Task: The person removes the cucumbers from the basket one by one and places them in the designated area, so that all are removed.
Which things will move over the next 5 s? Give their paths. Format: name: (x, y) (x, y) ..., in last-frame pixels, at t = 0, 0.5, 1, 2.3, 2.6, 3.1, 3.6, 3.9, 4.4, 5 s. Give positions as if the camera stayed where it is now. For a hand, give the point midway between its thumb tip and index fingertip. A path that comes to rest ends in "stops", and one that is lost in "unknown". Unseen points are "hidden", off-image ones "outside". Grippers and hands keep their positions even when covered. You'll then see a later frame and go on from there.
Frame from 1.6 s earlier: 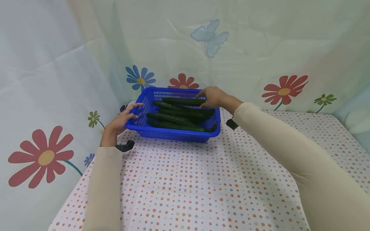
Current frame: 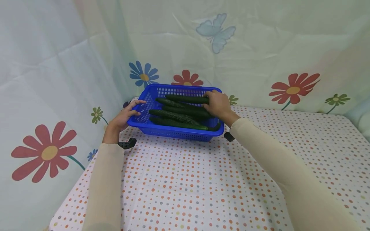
dark green cucumber: (190, 99) (189, 98) (190, 97) (199, 87) (204, 89) (218, 90) (236, 96) (238, 102) (239, 108) (252, 100)
right hand: (211, 101) (211, 100) (211, 98) (221, 95) (225, 98) (240, 104) (255, 112) (258, 117) (261, 120) (278, 104)

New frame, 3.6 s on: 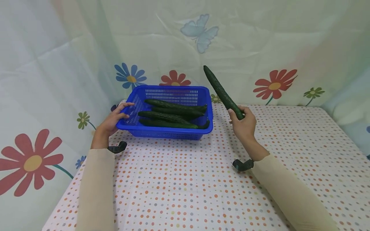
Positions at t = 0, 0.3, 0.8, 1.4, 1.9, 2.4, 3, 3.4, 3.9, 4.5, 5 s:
dark green cucumber: (222, 93) (225, 99) (226, 105) (238, 97) (240, 95) (236, 103) (235, 107) (237, 111) stops
right hand: (241, 108) (245, 113) (248, 116) (262, 100) (264, 96) (259, 102) (257, 104) (235, 98) (198, 121) (189, 126) (191, 129)

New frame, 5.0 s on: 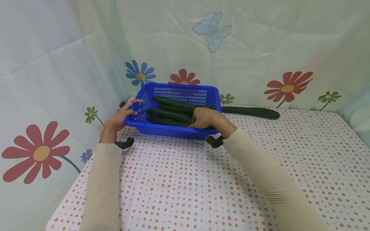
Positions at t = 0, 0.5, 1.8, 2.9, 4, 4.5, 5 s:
dark green cucumber: (174, 123) (174, 123) (174, 121) (177, 112) (222, 124) (251, 129) (269, 120)
right hand: (199, 128) (199, 129) (198, 122) (207, 113) (255, 129) (287, 133) (300, 126)

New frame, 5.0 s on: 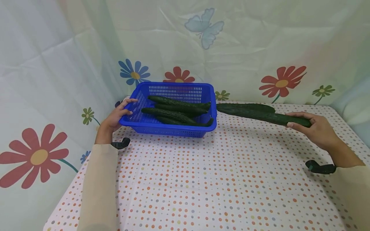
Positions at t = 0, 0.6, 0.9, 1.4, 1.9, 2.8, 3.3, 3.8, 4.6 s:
dark green cucumber: (264, 116) (253, 114) (251, 113) (249, 113) (248, 113) (247, 115) (246, 116) (247, 117) (250, 117)
right hand: (295, 121) (278, 116) (275, 113) (273, 113) (273, 114) (270, 116) (267, 118) (264, 118) (199, 119)

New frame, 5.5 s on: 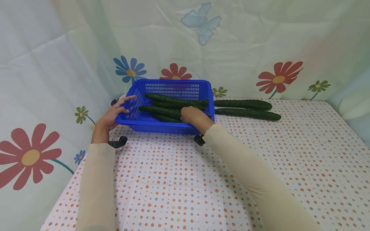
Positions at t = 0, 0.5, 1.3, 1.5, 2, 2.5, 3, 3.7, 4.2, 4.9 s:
dark green cucumber: (166, 112) (166, 112) (167, 112) (166, 111) (166, 107) (166, 106) (167, 104) (165, 99) (166, 106) (183, 111)
right hand: (190, 120) (189, 120) (189, 119) (189, 119) (185, 108) (181, 105) (180, 103) (183, 99) (187, 107) (208, 115)

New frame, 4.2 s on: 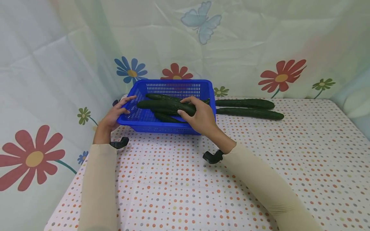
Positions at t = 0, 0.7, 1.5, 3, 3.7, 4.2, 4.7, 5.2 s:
dark green cucumber: (167, 106) (184, 111) (224, 105) (250, 114) (249, 114) stops
right hand: (188, 107) (209, 115) (258, 109) (275, 117) (272, 116) (271, 118) (271, 119) (273, 116)

